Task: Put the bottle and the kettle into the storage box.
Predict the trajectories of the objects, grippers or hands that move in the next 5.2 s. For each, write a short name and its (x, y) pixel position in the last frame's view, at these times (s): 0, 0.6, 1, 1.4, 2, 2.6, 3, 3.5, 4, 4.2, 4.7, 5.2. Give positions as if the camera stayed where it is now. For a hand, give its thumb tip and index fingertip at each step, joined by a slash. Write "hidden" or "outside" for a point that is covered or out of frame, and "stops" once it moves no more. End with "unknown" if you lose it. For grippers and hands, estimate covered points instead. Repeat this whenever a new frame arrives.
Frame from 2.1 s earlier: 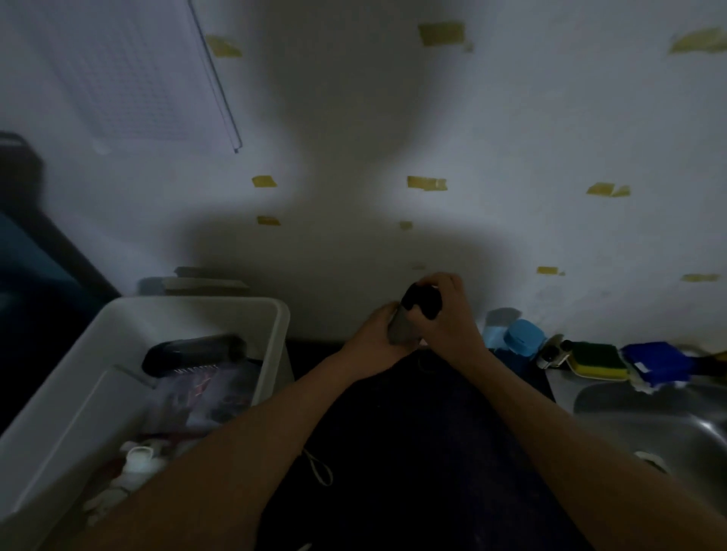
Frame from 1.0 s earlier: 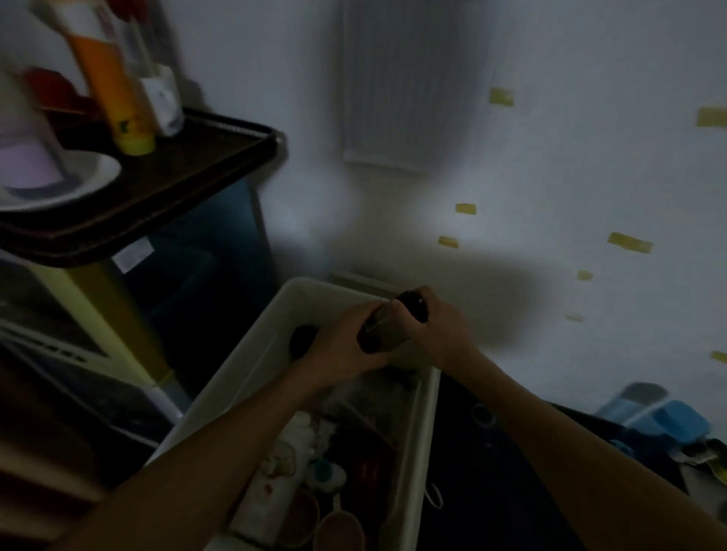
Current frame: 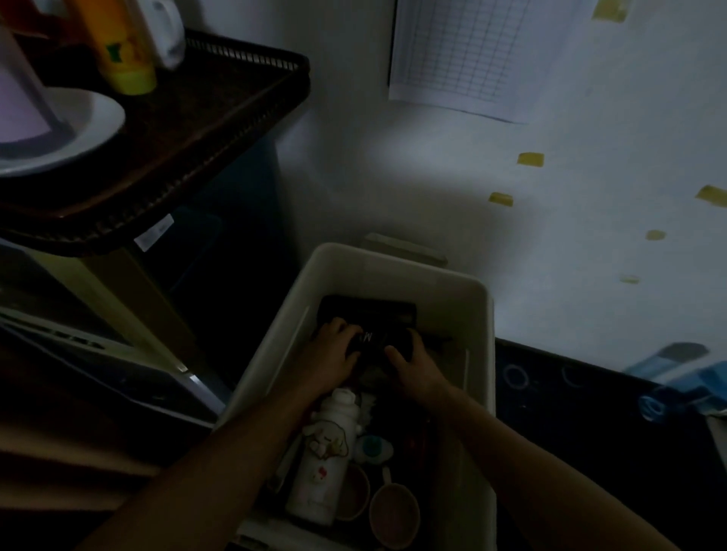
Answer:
blue water bottle: (687, 395) (687, 395) (687, 395) (687, 395) (687, 395) (677, 391) (656, 370) (633, 342) (482, 332) (439, 346) (425, 371) (434, 379)
left hand: (358, 351)/(360, 333) (361, 358)/(363, 333) (389, 352)/(393, 322) (474, 327)/(474, 290) (653, 364)/(654, 330) (698, 395)/(697, 366) (692, 377)/(687, 345) outside/(692, 303) (540, 310)/(508, 282) (483, 330)/(454, 298) (447, 361)/(429, 347) (420, 362)/(427, 356)
right hand: (387, 347)/(401, 327) (399, 358)/(402, 341) (419, 353)/(415, 337) (501, 320)/(510, 290) (673, 364)/(679, 335) (718, 392)/(723, 363) (716, 364)/(719, 331) (716, 306)/(716, 272) (516, 286)/(533, 247) (460, 301)/(474, 265) (426, 349)/(448, 305) (423, 370)/(430, 354)

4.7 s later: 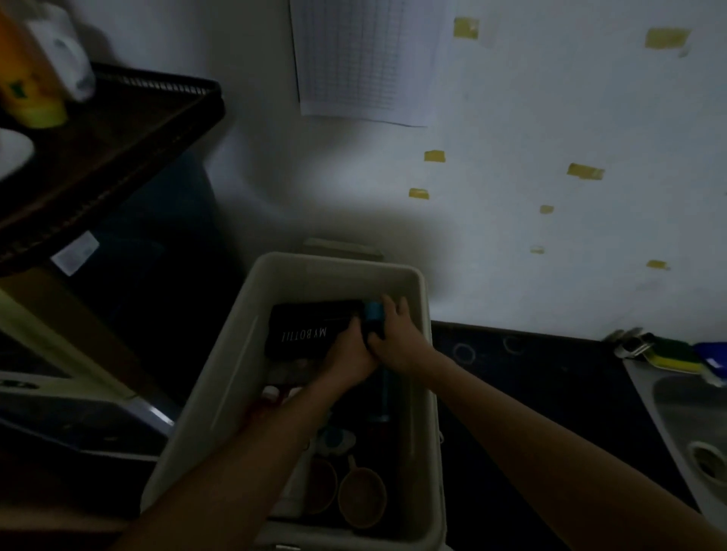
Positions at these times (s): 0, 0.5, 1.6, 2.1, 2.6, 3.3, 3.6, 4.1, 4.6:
blue water bottle: (376, 358) (387, 365) hidden (389, 369) stops
black bottle with white cap and strap: (429, 469) (429, 469) (429, 469) (429, 469) (431, 472) (428, 479) (470, 472) (544, 436) (433, 381)
left hand: (390, 342)/(374, 333) (370, 350)/(377, 344) (423, 369)/(418, 346) (524, 478)/(519, 446) (473, 502)/(446, 473) (463, 509)/(414, 481) (504, 506)/(458, 469) (588, 488)/(540, 419) (460, 424)/(425, 365)
right hand: (370, 335)/(385, 292) (371, 355)/(378, 342) (452, 380)/(439, 353) (534, 465)/(515, 431) (516, 501)/(500, 479) (502, 511)/(488, 487) (516, 483)/(506, 461) (566, 386)/(562, 352) (444, 335)/(449, 291)

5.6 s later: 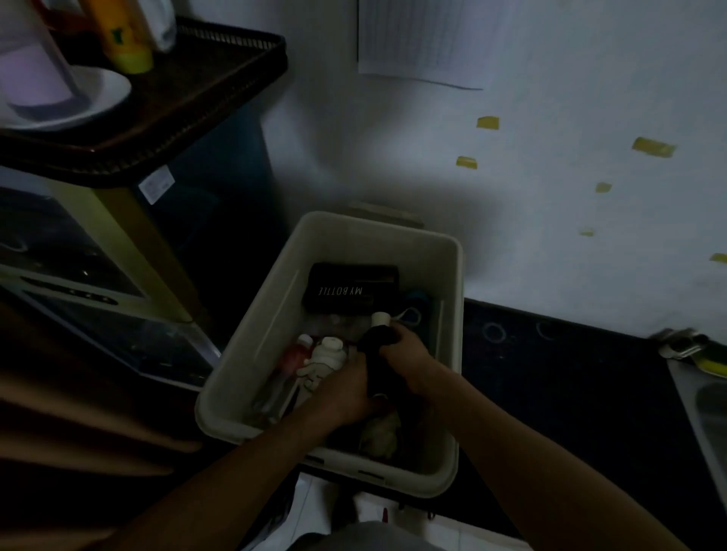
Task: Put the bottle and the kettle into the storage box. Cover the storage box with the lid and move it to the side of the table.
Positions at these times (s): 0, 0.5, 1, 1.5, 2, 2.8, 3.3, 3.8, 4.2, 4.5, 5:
black bottle with white cap and strap: (381, 381) (382, 387) (383, 386) (398, 394) (398, 394) (398, 394) hidden hidden hidden hidden hidden
left hand: (390, 402)/(361, 356) (382, 397)/(374, 361) (369, 395)/(362, 364) (373, 376)/(366, 371) (364, 467)/(344, 421) outside outside outside outside outside outside
right hand: (378, 343)/(377, 335) (388, 374)/(378, 349) (378, 375)/(372, 363) (378, 369)/(363, 353) (386, 438)/(364, 408) outside outside outside outside outside outside

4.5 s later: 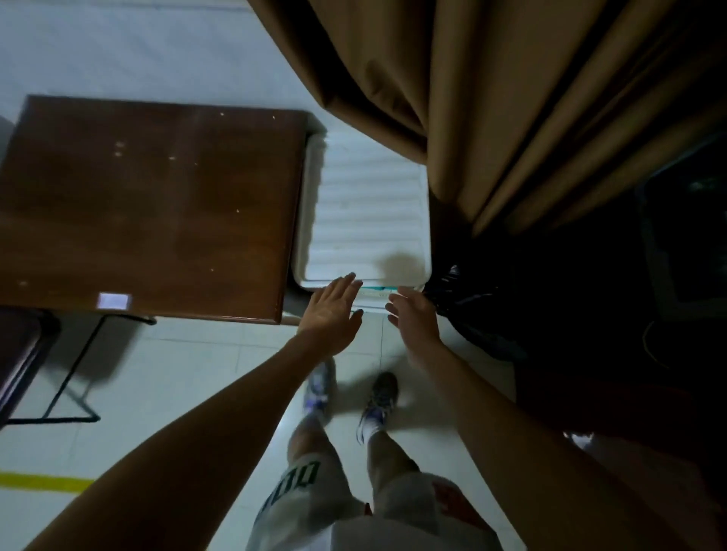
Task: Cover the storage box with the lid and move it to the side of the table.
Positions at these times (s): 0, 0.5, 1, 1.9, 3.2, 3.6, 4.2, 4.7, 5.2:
white ribbed box lid: (365, 211) (365, 211) (365, 210) (418, 313) outside outside outside outside outside
left hand: (361, 308)/(357, 274) (347, 287)/(352, 261) (342, 268)/(349, 254) (445, 316)/(472, 295) outside outside outside outside outside
right hand: (393, 299)/(393, 291) (372, 282)/(372, 283) (369, 270)/(363, 280) (517, 371)/(517, 367) outside outside outside outside outside

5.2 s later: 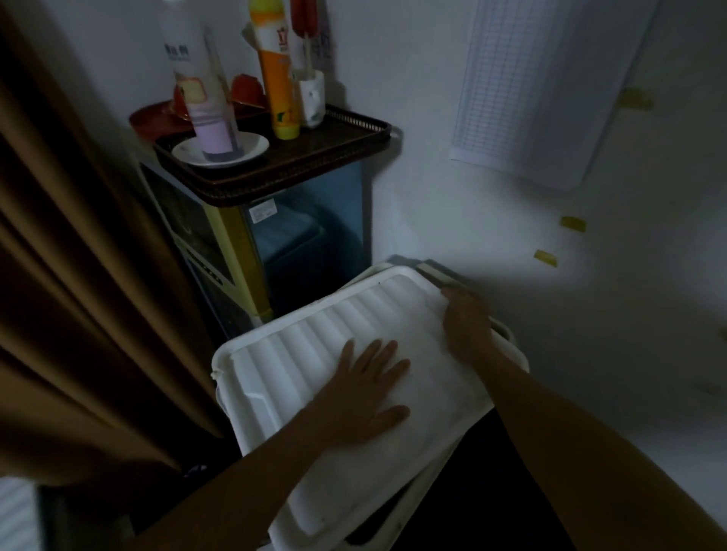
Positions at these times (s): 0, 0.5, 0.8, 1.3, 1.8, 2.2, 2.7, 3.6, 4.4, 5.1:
white plastic storage box: (366, 409) (366, 409) (366, 409) (366, 409) (366, 409) (366, 409) (385, 440) (410, 513) (420, 511) (422, 508)
white ribbed box lid: (361, 395) (363, 399) (368, 398) (365, 388) (363, 391) (375, 398) (389, 419) (431, 473) (441, 473) (442, 475)
left hand: (406, 406)/(406, 356) (421, 401)/(412, 352) (428, 399)/(415, 351) (423, 389)/(409, 344) (417, 389)/(410, 347) (425, 406)/(425, 361) (429, 433)/(443, 393) (453, 463)/(480, 434) (467, 481)/(470, 427) (466, 481)/(472, 429)
right hand: (451, 307)/(446, 291) (429, 308)/(435, 291) (428, 308)/(434, 287) (418, 303)/(425, 283) (424, 304)/(432, 285) (453, 315)/(462, 297) (494, 358)/(510, 342) outside/(641, 545) outside outside

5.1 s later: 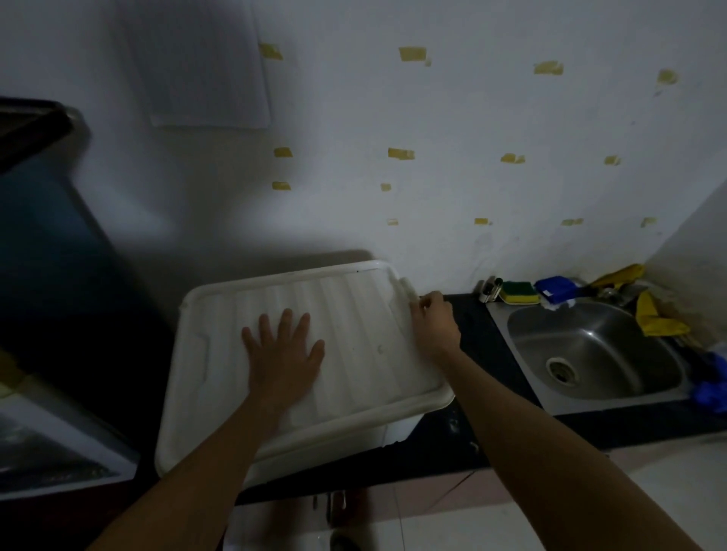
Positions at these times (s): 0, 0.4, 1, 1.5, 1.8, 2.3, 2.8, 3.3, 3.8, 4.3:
white plastic storage box: (307, 381) (307, 381) (314, 382) (315, 377) (317, 374) (296, 379) (217, 431) outside outside hidden
white ribbed box lid: (304, 354) (304, 357) (311, 356) (312, 355) (313, 353) (289, 360) (206, 415) outside outside hidden
left hand: (319, 342)/(304, 314) (319, 342)/(303, 315) (254, 336)/(246, 328) (209, 323)/(176, 328) (213, 320)/(178, 313) (194, 341)/(157, 346) (56, 436)/outside outside unknown
right hand: (415, 299)/(422, 308) (403, 310)/(416, 320) (399, 309)/(414, 305) (378, 299)/(405, 296) (380, 297)/(406, 297) (354, 292)/(376, 284) (262, 312)/(284, 293) (29, 475)/(85, 418) outside unknown

